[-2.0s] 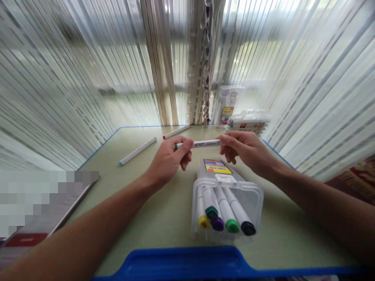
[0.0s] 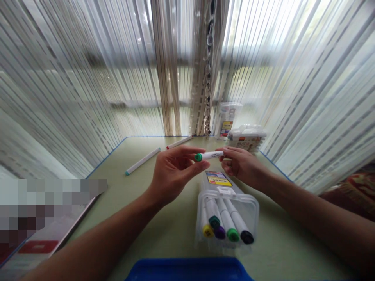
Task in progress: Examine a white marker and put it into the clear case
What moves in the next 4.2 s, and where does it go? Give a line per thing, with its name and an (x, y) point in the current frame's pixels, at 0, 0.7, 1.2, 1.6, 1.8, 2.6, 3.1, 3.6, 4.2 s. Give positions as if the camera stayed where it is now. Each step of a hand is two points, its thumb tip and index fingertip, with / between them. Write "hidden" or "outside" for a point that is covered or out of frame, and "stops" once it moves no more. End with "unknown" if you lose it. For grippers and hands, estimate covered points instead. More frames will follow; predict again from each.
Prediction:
left hand: (212, 168)/(207, 154) (211, 170)/(207, 155) (196, 156)/(193, 151) (195, 159)/(192, 156) (196, 158)/(192, 155) (204, 161)/(198, 156) (206, 163)/(199, 155) stops
right hand: (220, 151)/(218, 152) (220, 151)/(217, 152) (225, 147)/(226, 147) (222, 159)/(222, 151) (220, 161)/(221, 152) (223, 152)/(221, 151) stops

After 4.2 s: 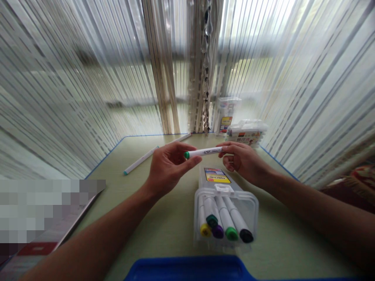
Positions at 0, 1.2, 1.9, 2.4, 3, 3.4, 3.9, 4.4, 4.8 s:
left hand: (204, 160)/(197, 153) (210, 169)/(204, 156) (194, 153)/(192, 151) stops

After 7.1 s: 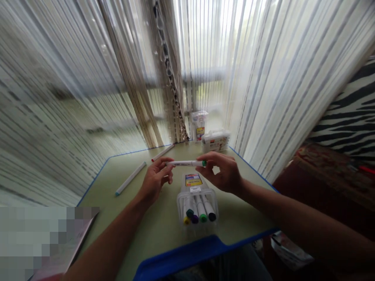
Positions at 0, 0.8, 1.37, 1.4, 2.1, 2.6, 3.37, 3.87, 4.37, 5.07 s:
white marker with green ends: (185, 163) (188, 162) (187, 164) (187, 165) (185, 162) (187, 160) (214, 170) (247, 222) (244, 232) (205, 219)
left hand: (176, 166)/(174, 162) (178, 171)/(175, 164) (177, 166)/(176, 164) (178, 166)/(176, 164) (169, 162)/(169, 162) (171, 162)/(172, 162) (164, 163)/(168, 157) (164, 163)/(168, 157) (165, 164)/(169, 157) (167, 164)/(171, 158)
right hand: (199, 170)/(198, 163) (198, 165)/(199, 161) (197, 169)/(197, 163) (197, 170)/(197, 164) (199, 167)/(197, 162) (200, 153)/(200, 162) (249, 186)/(241, 180) outside outside/(301, 270) (210, 248)/(204, 242)

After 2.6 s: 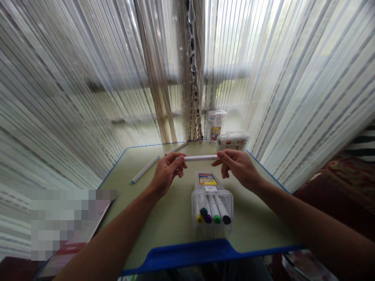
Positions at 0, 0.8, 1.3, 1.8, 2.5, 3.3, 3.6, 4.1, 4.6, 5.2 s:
white marker with green ends: (200, 158) (231, 171) (267, 230) (264, 239) (219, 219) (211, 207) (211, 206) (209, 202) (210, 199) (210, 199)
left hand: (186, 158)/(187, 158) (179, 158)/(182, 153) (179, 158)/(182, 152) (180, 159)/(183, 153) (181, 160)/(185, 154) (181, 160)/(186, 155) (182, 159)/(187, 155) (182, 160)/(188, 155) (184, 161)/(188, 156) (190, 164)/(192, 167)
right hand: (216, 152)/(214, 161) (272, 192)/(267, 185) unknown

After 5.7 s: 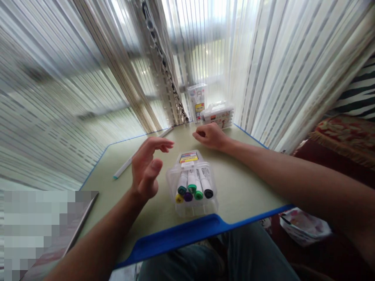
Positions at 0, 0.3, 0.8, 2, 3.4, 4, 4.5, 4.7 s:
white marker with light blue ends: (127, 165) (127, 165) (127, 165) (127, 165) (128, 160) (166, 142) (171, 140) (174, 139)
left hand: (161, 157)/(172, 146) (166, 150)/(166, 156) (174, 157)/(173, 163) (172, 159)/(173, 161) (133, 156)/(132, 157) (167, 145)/(172, 139) (167, 146)/(168, 144) (166, 147)/(166, 143)
right hand: (194, 134)/(200, 141) (195, 136)/(200, 143) (195, 137)/(200, 143) (195, 138)/(200, 144) (196, 139)/(200, 145) (185, 134)/(185, 136) (187, 135)/(188, 133) (188, 136)/(189, 132)

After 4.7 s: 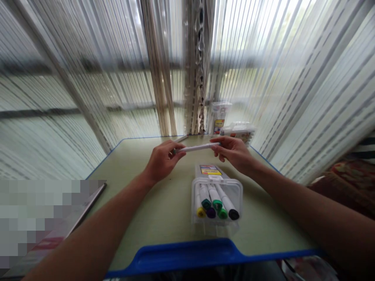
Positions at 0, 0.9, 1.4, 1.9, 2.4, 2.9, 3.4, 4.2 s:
left hand: (185, 153)/(186, 149) (190, 154)/(188, 153) (193, 154)/(190, 154) (185, 152)/(191, 153) (180, 149)/(186, 147) stops
right hand: (211, 148)/(210, 143) (209, 152)/(208, 149) (207, 154)/(209, 151) (212, 149)/(210, 149) stops

